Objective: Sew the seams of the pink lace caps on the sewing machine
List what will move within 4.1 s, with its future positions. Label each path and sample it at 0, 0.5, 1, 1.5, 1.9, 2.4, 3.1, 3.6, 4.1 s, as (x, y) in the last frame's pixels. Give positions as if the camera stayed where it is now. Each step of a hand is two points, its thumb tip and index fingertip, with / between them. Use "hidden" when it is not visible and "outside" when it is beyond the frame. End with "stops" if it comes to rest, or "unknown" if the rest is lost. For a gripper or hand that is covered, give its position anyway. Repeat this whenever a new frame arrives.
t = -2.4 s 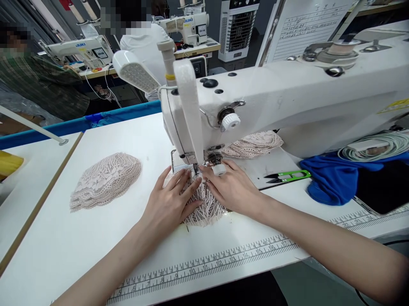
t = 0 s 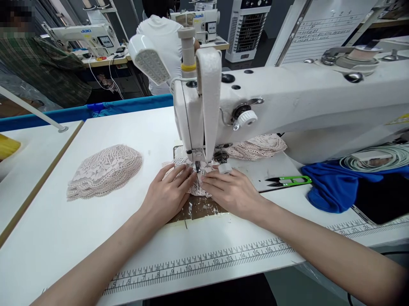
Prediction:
pink lace cap piece: (199, 180) (198, 178) (193, 171) (191, 168) (187, 161) (184, 157) (177, 205) (197, 233) (201, 233)
left hand: (188, 185)/(197, 174) (195, 196)/(203, 184) (196, 193)/(202, 180) (196, 194)/(200, 182) (196, 192)/(199, 178) (197, 186)/(198, 171) (213, 248)/(212, 243) (179, 189)/(180, 192) (182, 192)/(183, 195)
right hand: (211, 185)/(202, 186) (210, 185)/(203, 185) (212, 182)/(202, 179) (213, 184)/(202, 183) (214, 179)/(202, 176) (215, 175)/(204, 174) (203, 208)/(189, 208) (218, 177)/(208, 183) (201, 193)/(200, 180)

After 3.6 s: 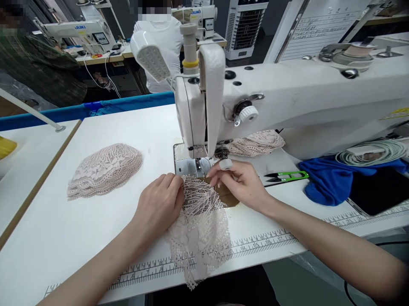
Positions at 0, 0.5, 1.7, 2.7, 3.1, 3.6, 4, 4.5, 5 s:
pink lace cap piece: (199, 228) (204, 228) (211, 232) (212, 236) (212, 236) (212, 237) (212, 237) (215, 235) (218, 233)
left hand: (180, 187)/(181, 189) (184, 189)/(185, 192) (190, 195)/(194, 200) (193, 197)/(195, 205) (193, 197)/(202, 196) (193, 197)/(199, 201) (194, 198)/(199, 204) (193, 199)/(202, 197) (195, 199)/(203, 201)
right hand: (219, 173)/(210, 180) (203, 189)/(201, 177) (209, 196)/(202, 190) (208, 201)/(204, 200) (207, 201)/(203, 194) (209, 202)/(201, 198) (208, 201)/(203, 198) (210, 201)/(207, 207) (215, 210)/(218, 216)

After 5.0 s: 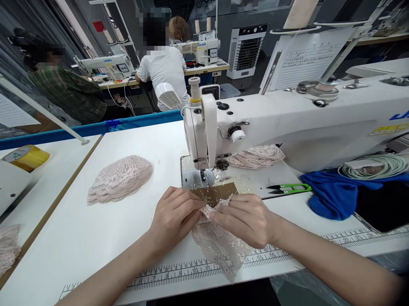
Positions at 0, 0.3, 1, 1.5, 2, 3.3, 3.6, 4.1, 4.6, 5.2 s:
pink lace cap piece: (220, 238) (237, 259) (226, 228) (228, 219) (229, 216) (218, 189) stops
left hand: (199, 207)/(206, 208) (218, 234)/(214, 237) (205, 203)/(210, 196) (207, 201)/(212, 189) (207, 200)/(210, 189) (205, 188)/(208, 186) (203, 182)/(207, 191) (200, 182)/(207, 182) (201, 185)/(204, 185) (207, 192)/(208, 196)
right hand: (217, 216)/(219, 223) (217, 223)/(221, 231) (215, 190)/(208, 187) (213, 187)/(213, 184) (214, 187)/(212, 184) (218, 184)/(218, 190) (220, 184)/(213, 184) (220, 179)/(214, 180) (220, 178)/(211, 180) (217, 185)/(209, 185)

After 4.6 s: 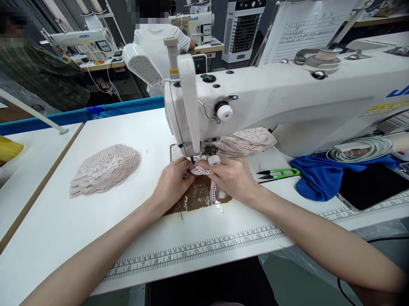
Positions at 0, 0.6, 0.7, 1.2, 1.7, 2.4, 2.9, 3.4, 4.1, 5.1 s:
left hand: (191, 173)/(194, 172) (196, 179)/(197, 183) (196, 185)/(198, 183) (190, 188)/(198, 182) (192, 186)/(198, 180) (192, 179)/(198, 171) (194, 187)/(197, 177) (195, 187)/(199, 179) (194, 184)/(198, 175) (195, 181)/(197, 171)
right hand: (209, 164)/(200, 166) (207, 172)/(199, 172) (208, 178)/(200, 180) (210, 182)/(205, 190) (211, 180)/(206, 188) (210, 174)/(204, 176) (210, 175)/(199, 172) (200, 185)/(198, 174) (200, 181)/(199, 172) (200, 172)/(199, 169)

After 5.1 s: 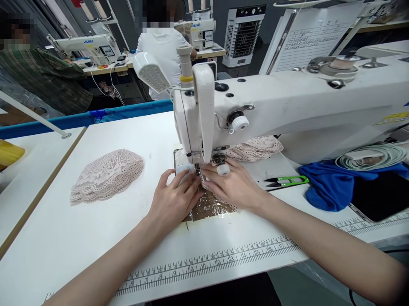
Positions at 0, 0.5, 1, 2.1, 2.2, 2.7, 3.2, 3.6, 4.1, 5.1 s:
pink lace cap piece: (210, 176) (212, 199) (212, 196) (183, 177) (183, 177) (180, 173) (180, 172) (181, 176) (179, 176) (190, 177)
left hand: (200, 189)/(203, 178) (197, 193)/(197, 180) (200, 197)/(201, 186) (197, 194)/(201, 181) (198, 195)/(202, 181) (198, 192)/(201, 180) (197, 191)/(201, 178) (198, 208)/(199, 199) (198, 196)/(200, 182) (199, 178)/(198, 179)
right hand: (206, 180)/(204, 176) (221, 175)/(211, 175) (217, 172)/(210, 170) (218, 181)/(205, 180) (217, 182)/(205, 180) (216, 181)/(206, 177) (216, 180)/(204, 175) (211, 187)/(204, 188) (210, 181)/(205, 185) (206, 174)/(205, 175)

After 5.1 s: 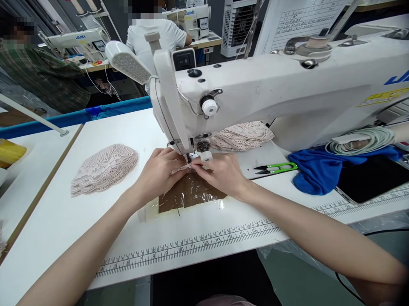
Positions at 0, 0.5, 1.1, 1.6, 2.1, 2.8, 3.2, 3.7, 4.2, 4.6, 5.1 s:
pink lace cap piece: (180, 167) (173, 168) (170, 166) (169, 163) (170, 163) (167, 158) (167, 157) (165, 155) (161, 155) (167, 180) (118, 231)
left hand: (189, 168)/(189, 169) (187, 184)/(195, 175) (187, 181)/(195, 175) (186, 176)/(194, 170) (185, 184)/(193, 177) (183, 176)/(192, 168) (183, 180)/(191, 174) (183, 174)/(189, 169) (182, 174)/(186, 162) (165, 182)/(157, 196) (94, 238)/(102, 235)
right hand: (195, 163)/(195, 165) (202, 178)/(196, 180) (201, 176)/(199, 180) (201, 171)/(199, 175) (202, 173)/(197, 175) (205, 167)/(194, 167) (205, 169)/(194, 170) (205, 167)/(194, 167) (207, 164)/(198, 166) (191, 188)/(181, 171) (116, 229)/(128, 228)

